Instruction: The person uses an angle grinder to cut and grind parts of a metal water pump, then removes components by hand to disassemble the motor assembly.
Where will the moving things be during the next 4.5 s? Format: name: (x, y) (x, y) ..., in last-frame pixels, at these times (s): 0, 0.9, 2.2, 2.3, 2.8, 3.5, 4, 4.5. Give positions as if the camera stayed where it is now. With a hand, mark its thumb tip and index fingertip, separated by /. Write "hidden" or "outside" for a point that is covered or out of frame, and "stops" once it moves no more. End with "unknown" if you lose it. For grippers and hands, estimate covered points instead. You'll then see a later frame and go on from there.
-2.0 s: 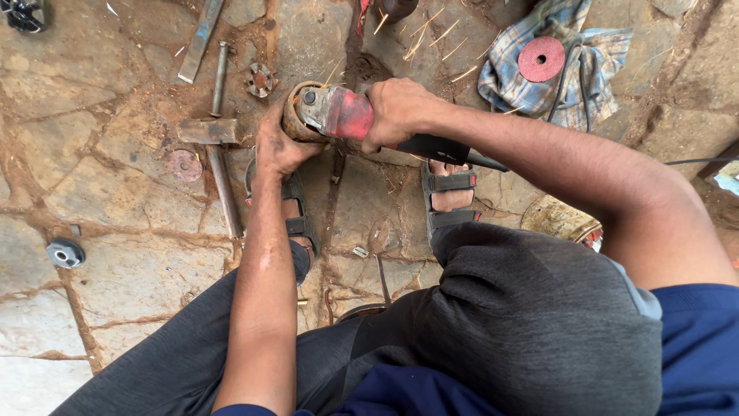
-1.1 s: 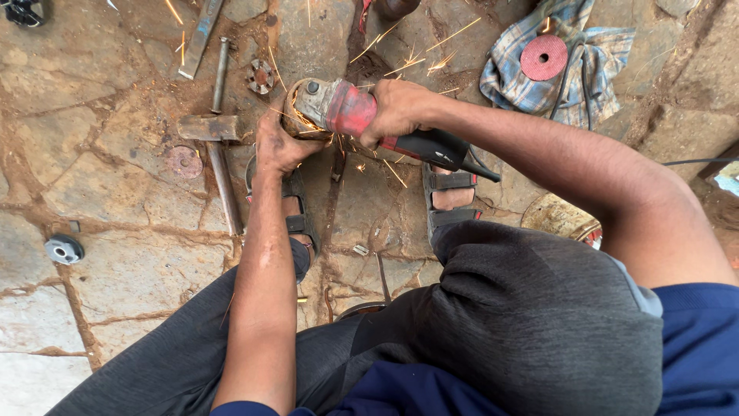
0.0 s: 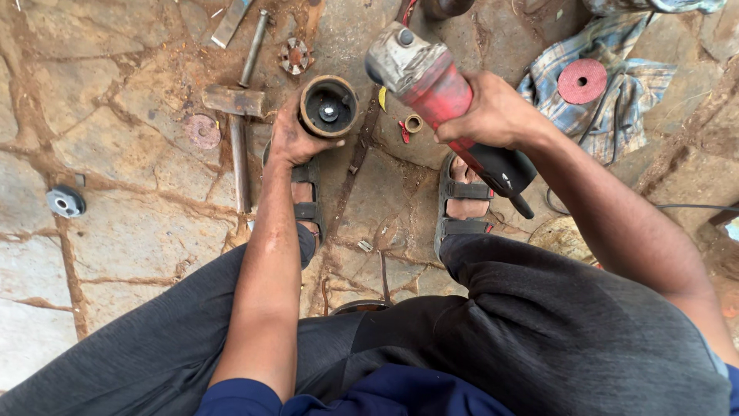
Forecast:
red and black angle grinder: (450, 106) (452, 106) (407, 118) (405, 117) (403, 114) (400, 115) stops
rusty cup-shaped end housing: (328, 107) (339, 82) (346, 93) stops
left hand: (344, 143)/(318, 83) (360, 121)/(327, 44) (359, 110)/(325, 59) (359, 110)/(325, 59) (360, 113)/(324, 60) (355, 111)/(317, 61) stops
right hand: (444, 138)/(448, 108) (444, 137)/(446, 111) (404, 149)/(415, 126) (404, 150)/(415, 125) (402, 145)/(411, 125) (400, 148)/(407, 127) stops

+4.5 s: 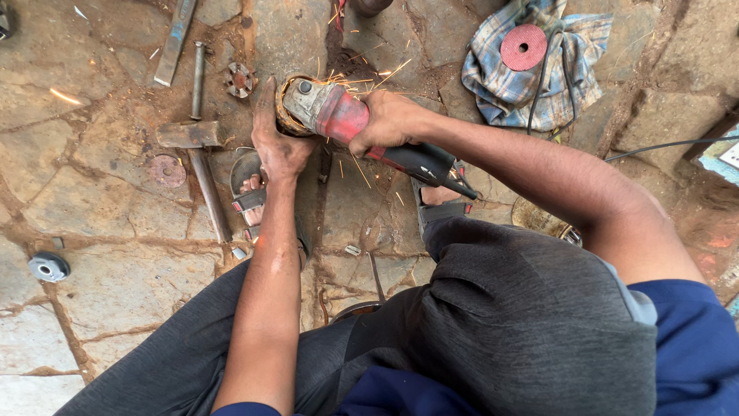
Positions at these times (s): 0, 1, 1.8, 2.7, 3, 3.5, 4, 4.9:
red and black angle grinder: (354, 121) (354, 127) (383, 109) (549, 60) (567, 60) (570, 69) (603, 50) (620, 8)
rusty cup-shaped end housing: (293, 110) (293, 113) (271, 106) (261, 107) (261, 107) (261, 107) (261, 107) (225, 102)
left hand: (320, 122)/(270, 79) (318, 127)/(269, 82) (326, 120)/(257, 84) (479, 190)/(478, 118) (478, 161)/(495, 95) (479, 151)/(494, 102) (542, 174)/(512, 119) (273, 104)/(202, 92)
right hand: (360, 154)/(370, 129) (359, 158)/(371, 136) (400, 140)/(401, 109) (549, 51)/(536, 48) (562, 33)/(542, 33) (550, 49)/(535, 48) (587, 65)/(559, 51) (582, 37)/(660, 2)

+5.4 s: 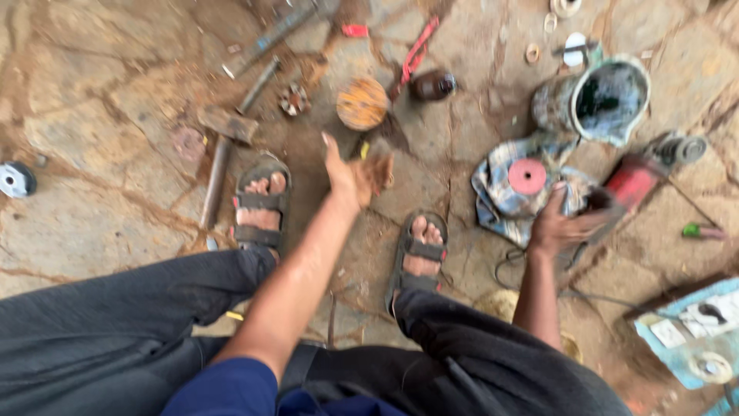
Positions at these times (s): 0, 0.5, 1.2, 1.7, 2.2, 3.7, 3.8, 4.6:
red and black angle grinder: (629, 187) (576, 163) stops
rusty cup-shaped end housing: (363, 104) (363, 104) (363, 104) (363, 104) (363, 104) (349, 87) (336, 76) (336, 76)
brown bottle: (433, 86) (444, 66) (438, 32) stops
left hand: (324, 138)/(378, 149) (333, 118)/(309, 64) (259, 71)/(212, 18) (140, 156)/(134, 126) (110, 46)/(114, 45) unknown
right hand: (559, 183)/(607, 193) (432, 96)/(464, 59) (484, 71)/(533, 44) (399, 217)/(403, 194) (333, 326)/(335, 330) (338, 119)/(382, 87) (352, 131)/(389, 105) (360, 159)/(371, 139)

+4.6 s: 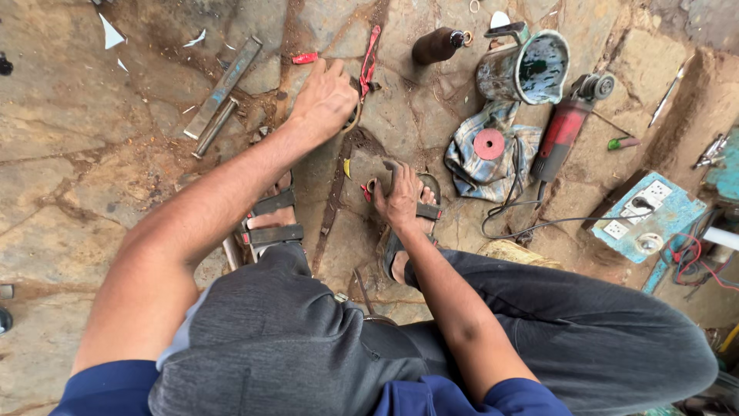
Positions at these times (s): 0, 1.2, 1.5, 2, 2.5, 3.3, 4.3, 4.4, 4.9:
brown bottle: (439, 46) (439, 46) (439, 46) (449, 50) outside outside outside outside outside
metal-handled sledge hammer: (231, 251) (231, 251) (215, 175) (132, 198) (143, 219) stops
flat steel chisel: (224, 87) (224, 87) (224, 87) (224, 87) (232, 84) (233, 70) (113, 221) (110, 230) (116, 256)
long steel bolt: (215, 127) (215, 127) (215, 127) (215, 127) (219, 119) (222, 104) (132, 246) (128, 256) (165, 285)
left hand: (340, 104)/(336, 103) (221, 224)/(209, 222) (237, 230)/(214, 217) (198, 167)/(177, 147) (220, 136)/(212, 125) (218, 126)/(210, 119) (150, 255)/(140, 263) (151, 261)/(131, 264) (119, 255)/(115, 264)
right hand: (378, 183)/(387, 162) (331, 115)/(345, 89) (390, 95)/(424, 91) (430, 49)/(462, 42) outside outside outside outside outside

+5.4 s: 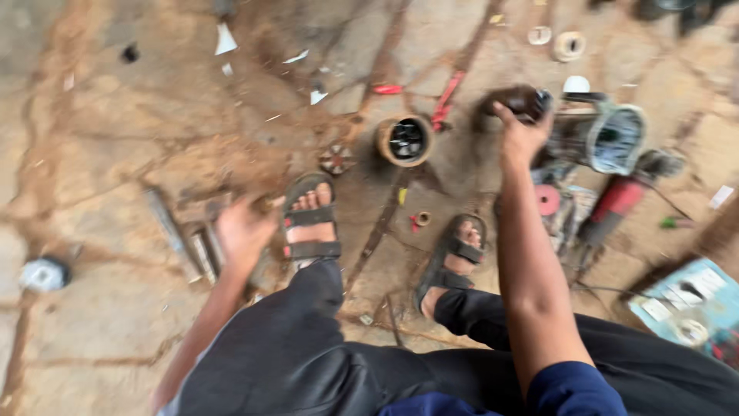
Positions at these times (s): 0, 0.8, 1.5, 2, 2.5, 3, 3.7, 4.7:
rusty cup-shaped end housing: (404, 140) (408, 177) (325, 148) (248, 121) (358, 217) (452, 106) (504, 62) (574, 43)
brown bottle: (517, 105) (503, 149) stops
black segmented thrust bearing: (406, 140) (408, 182) hidden hidden (364, 217) hidden hidden hidden
rusty segmented bearing disc: (336, 159) (249, 180) (300, 167) stops
left hand: (277, 209)/(266, 191) (264, 196)/(225, 178) (315, 154)/(293, 141) (183, 263)/(138, 209) (344, 252)/(345, 185) (444, 131)/(433, 108) (475, 111)/(449, 104) (506, 45)/(504, 49)
right hand: (498, 106)/(532, 92) (382, 187)/(428, 142) (375, 261)/(383, 254) (342, 319)/(345, 314) (355, 239)/(365, 234) (438, 154)/(416, 144) (486, 120)/(450, 101) (505, 72)/(574, 62)

